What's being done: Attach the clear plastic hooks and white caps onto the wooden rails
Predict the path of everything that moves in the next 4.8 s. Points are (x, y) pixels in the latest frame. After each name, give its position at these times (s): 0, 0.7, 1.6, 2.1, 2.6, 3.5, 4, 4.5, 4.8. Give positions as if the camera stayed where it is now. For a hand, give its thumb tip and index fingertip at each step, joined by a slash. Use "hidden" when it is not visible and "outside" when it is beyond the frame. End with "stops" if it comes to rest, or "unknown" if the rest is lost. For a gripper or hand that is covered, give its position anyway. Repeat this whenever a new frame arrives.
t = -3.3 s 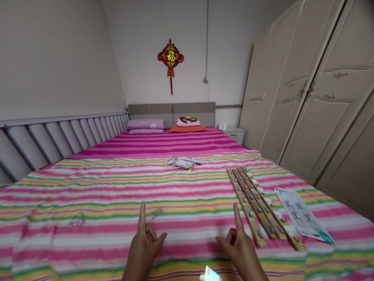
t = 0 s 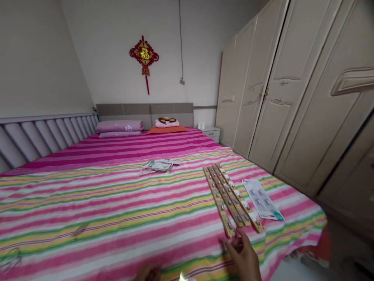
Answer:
light wooden rail: (216, 195) (216, 199) (184, 210) (164, 217) stops
clear adhesive hooks: hidden hidden hidden hidden hidden (160, 210) (160, 229) (165, 221) (166, 218)
right hand: (225, 237)/(233, 228) (225, 230)/(226, 234) unknown

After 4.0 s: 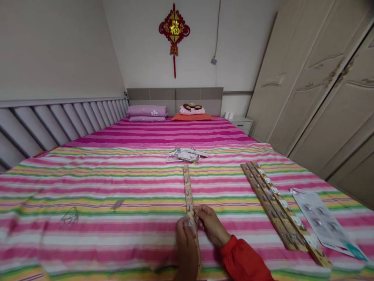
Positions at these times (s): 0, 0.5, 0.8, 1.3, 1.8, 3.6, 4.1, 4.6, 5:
light wooden rail: (190, 209) (191, 211) (190, 209) (191, 208) (191, 208) (185, 192) stops
clear plastic hook: hidden hidden hidden hidden (193, 188) (149, 190) stops
clear adhesive hooks: (189, 223) (194, 216) (194, 213) (195, 212) (187, 203) (132, 196) (132, 192) (135, 194) (134, 197)
left hand: (188, 219)/(189, 220) (200, 210)/(191, 210) (198, 204)/(190, 208) (197, 205)/(191, 204) (189, 199)/(186, 203) (133, 198)/(128, 197) (132, 194)/(128, 193) (136, 196)/(131, 196) (134, 200)/(130, 198)
right hand: (194, 206)/(196, 213) (188, 198)/(192, 196) (187, 193)/(192, 198) (188, 187)/(192, 193) (189, 186)/(194, 188) (144, 188)/(145, 189) unknown

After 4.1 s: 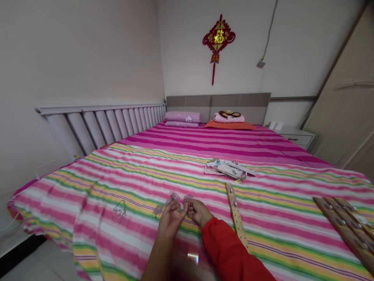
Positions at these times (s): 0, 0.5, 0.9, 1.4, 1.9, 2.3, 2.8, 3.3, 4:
clear adhesive hooks: (174, 198) (176, 201) (175, 204) (166, 210) (162, 220) (162, 223) (164, 221) (162, 228) (168, 228)
left hand: (173, 201)/(171, 200) (177, 204)/(173, 203) (175, 208)/(172, 205) (168, 216)/(165, 207) (162, 227)/(160, 219) (164, 229)/(160, 225) (164, 227)/(160, 225) (161, 224)/(161, 223) (161, 225)/(164, 221)

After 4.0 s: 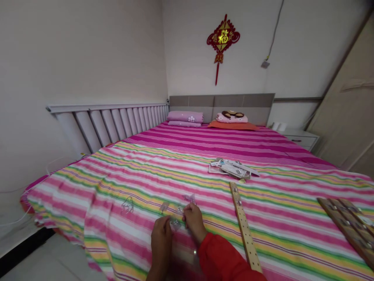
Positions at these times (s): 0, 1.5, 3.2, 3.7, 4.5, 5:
light wooden rail: (242, 219) (247, 225) (246, 234) (243, 226) (243, 216) (243, 216)
clear plastic hook: hidden (239, 187) (236, 187) (229, 187) (200, 189) (204, 194)
left hand: (168, 221)/(170, 217) (234, 193)/(233, 197) (239, 191)/(238, 189) (235, 180)/(234, 182) (200, 191)/(196, 191) (187, 198)/(188, 196)
right hand: (186, 213)/(185, 211) (239, 213)/(241, 211) (221, 199)/(219, 194) (235, 207)/(230, 202) (200, 193)/(199, 195) (189, 213)/(191, 208)

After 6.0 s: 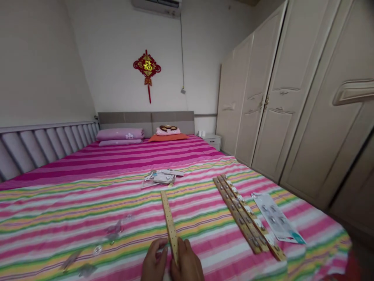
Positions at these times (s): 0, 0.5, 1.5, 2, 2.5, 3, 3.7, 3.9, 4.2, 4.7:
light wooden rail: (169, 222) (215, 203) (218, 212) stops
darker wooden rail: (233, 211) (233, 211) (236, 216) (244, 229) (185, 227) (165, 233) (164, 234) (165, 235) stops
small clear plastic hooks: hidden hidden hidden hidden hidden outside (163, 276) (164, 271) (151, 236) (154, 221)
bunch of clear plastic hooks: hidden hidden hidden hidden hidden hidden (170, 243) (169, 242) (173, 241) (176, 216)
left hand: (170, 245)/(169, 242) (207, 249)/(207, 249) (244, 270)/(238, 267) (263, 251)/(262, 251) (198, 252)/(197, 253) (171, 276)/(167, 274) (176, 274)/(168, 280) (168, 265)/(160, 280) (154, 239)/(149, 249) (168, 229)/(157, 222)
right hand: (178, 260)/(176, 239) (226, 228)/(224, 226) (263, 258)/(265, 263) unknown

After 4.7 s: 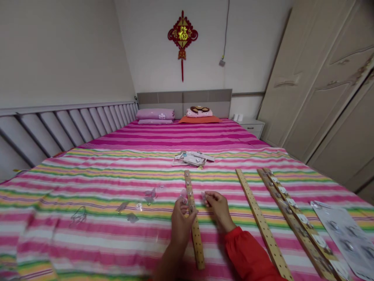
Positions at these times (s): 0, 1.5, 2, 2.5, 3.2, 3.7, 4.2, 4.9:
darker wooden rail: (193, 215) (196, 211) (190, 203) (187, 199) stops
small clear plastic hooks: (183, 197) (174, 196) (191, 212) (174, 204) (138, 183) (134, 187) (124, 187) (117, 193)
bunch of clear plastic hooks: (205, 199) (194, 186) (191, 189) (187, 183) (157, 191) (156, 193) (154, 203) (150, 211)
left hand: (197, 208)/(186, 199) (179, 198)/(176, 199) (199, 215)/(197, 220) (181, 206)/(179, 209) (140, 184)/(138, 184) (138, 186)/(135, 187) (125, 189)/(123, 189) (142, 224)/(141, 209)
right hand: (204, 193)/(205, 193) (196, 186)/(194, 191) (191, 188)/(193, 193) (188, 177)/(190, 181) (160, 184)/(158, 188) (158, 187)/(157, 190) (155, 197)/(152, 200) (151, 205)/(150, 209)

